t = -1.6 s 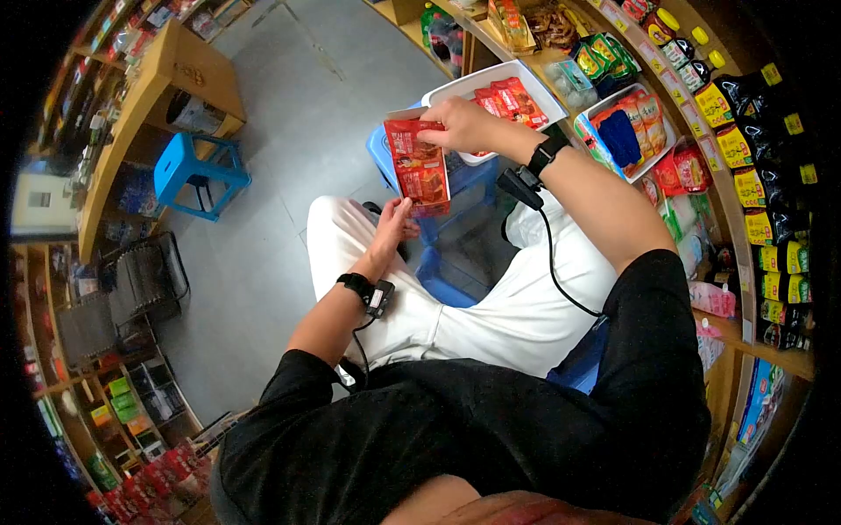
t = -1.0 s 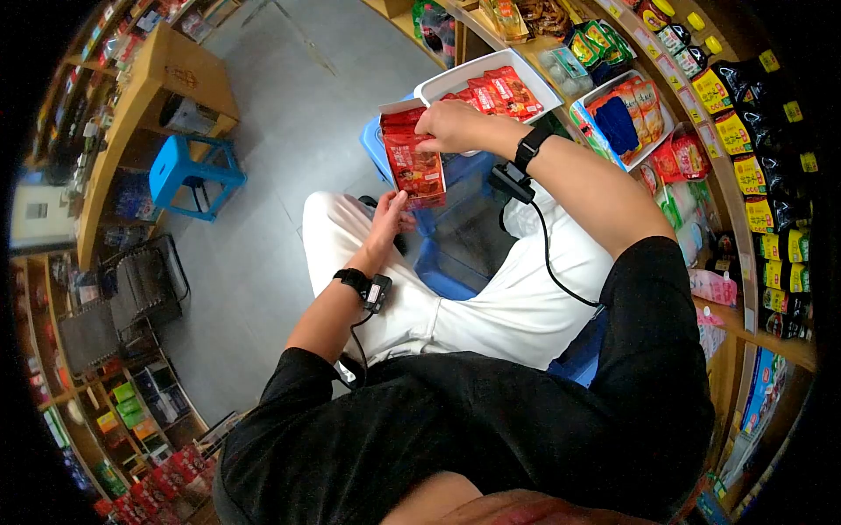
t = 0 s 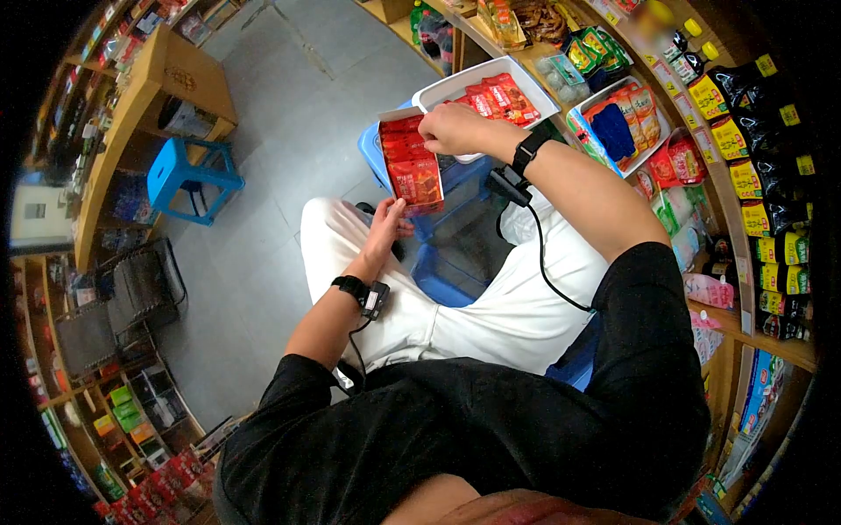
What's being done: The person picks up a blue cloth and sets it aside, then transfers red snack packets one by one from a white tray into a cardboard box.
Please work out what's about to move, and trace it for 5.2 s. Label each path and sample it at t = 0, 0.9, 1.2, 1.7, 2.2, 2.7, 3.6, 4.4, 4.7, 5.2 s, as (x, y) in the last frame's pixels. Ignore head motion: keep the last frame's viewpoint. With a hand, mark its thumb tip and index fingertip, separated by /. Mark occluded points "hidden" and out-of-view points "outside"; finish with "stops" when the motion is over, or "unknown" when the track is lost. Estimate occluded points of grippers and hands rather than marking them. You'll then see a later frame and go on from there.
red snack packet: hidden hidden hidden hidden (474, 105) (471, 113) (467, 109) (458, 85) (448, 94) (412, 119)
right hand: (433, 142)/(436, 137) (503, 97)/(512, 98) (507, 106)/(514, 102) (493, 115)/(504, 99) (469, 138)/(483, 122) (470, 122)/(479, 120) (478, 100)/(476, 94) (469, 66)/(458, 73) (455, 69)/(454, 68) (417, 96)/(415, 91)

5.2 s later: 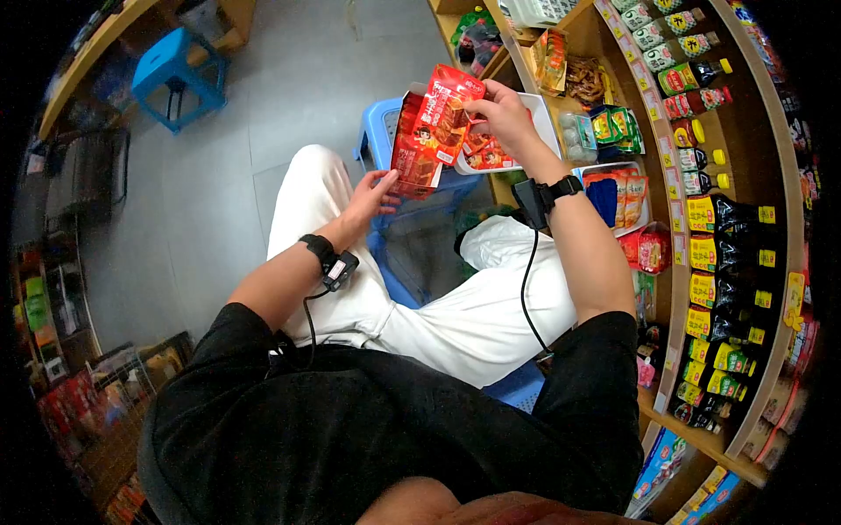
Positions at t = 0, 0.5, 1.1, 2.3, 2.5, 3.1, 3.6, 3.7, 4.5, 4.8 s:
red snack packet: (447, 114) (421, 136) (420, 148) (419, 160) stops
right hand: (466, 97)/(465, 91) (446, 120)/(451, 117) (446, 130)/(452, 128) (434, 142)/(448, 138) (434, 139)/(448, 137) (493, 121)/(501, 126) (497, 129)/(506, 133) (493, 131)/(502, 137) (460, 129)/(464, 131) (475, 116)/(479, 122)

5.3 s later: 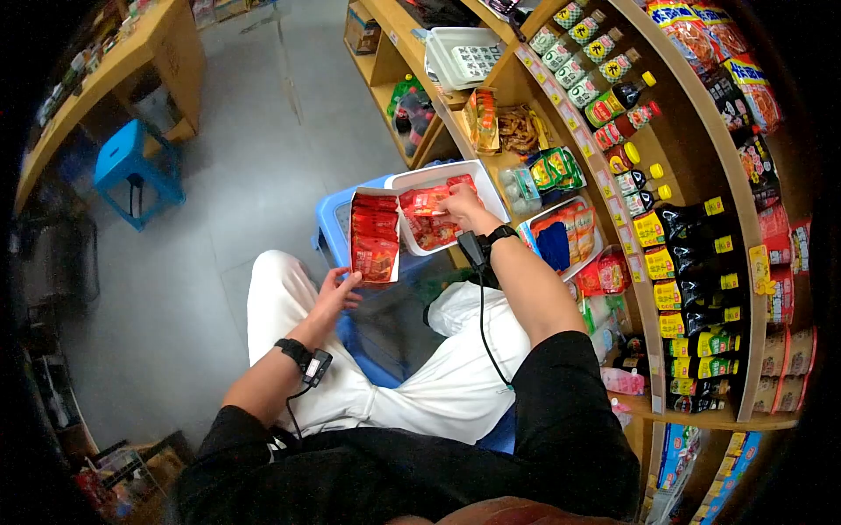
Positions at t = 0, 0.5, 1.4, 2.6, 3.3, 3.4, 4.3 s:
red snack packet: (426, 201) (454, 177) (460, 174) (383, 234) (381, 252) (381, 254) (381, 264)
right hand: (437, 202)/(447, 183) (464, 190)/(457, 175) (460, 159)/(457, 156) (399, 215)/(401, 215) (400, 234)/(403, 230) (400, 234)/(403, 230) (425, 201)/(426, 195)

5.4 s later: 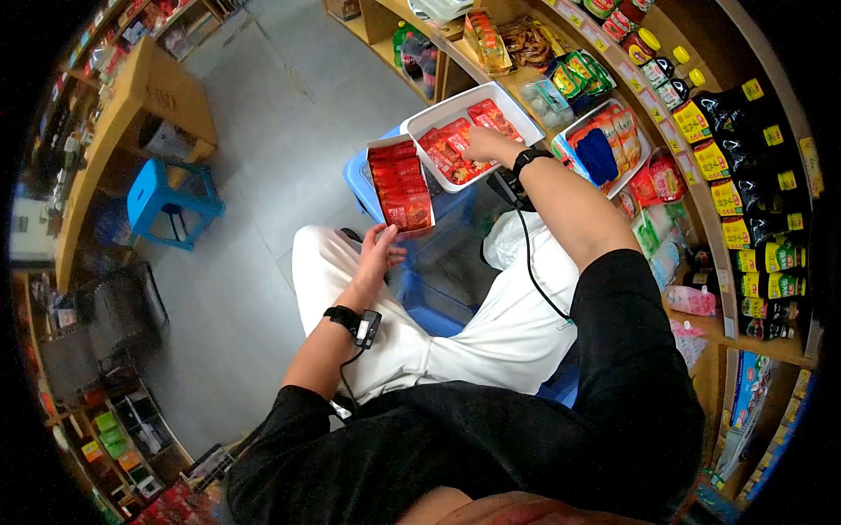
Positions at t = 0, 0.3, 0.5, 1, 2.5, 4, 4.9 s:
red snack packet: (459, 144) (459, 144) (459, 144) (461, 144) (443, 141) (408, 174) (402, 193)
right hand: (468, 150)/(478, 145) (458, 162)/(469, 142) (457, 158)/(469, 139) (465, 160)/(472, 142) (451, 128)/(455, 127) (417, 161)/(415, 153) (406, 178)/(407, 165)

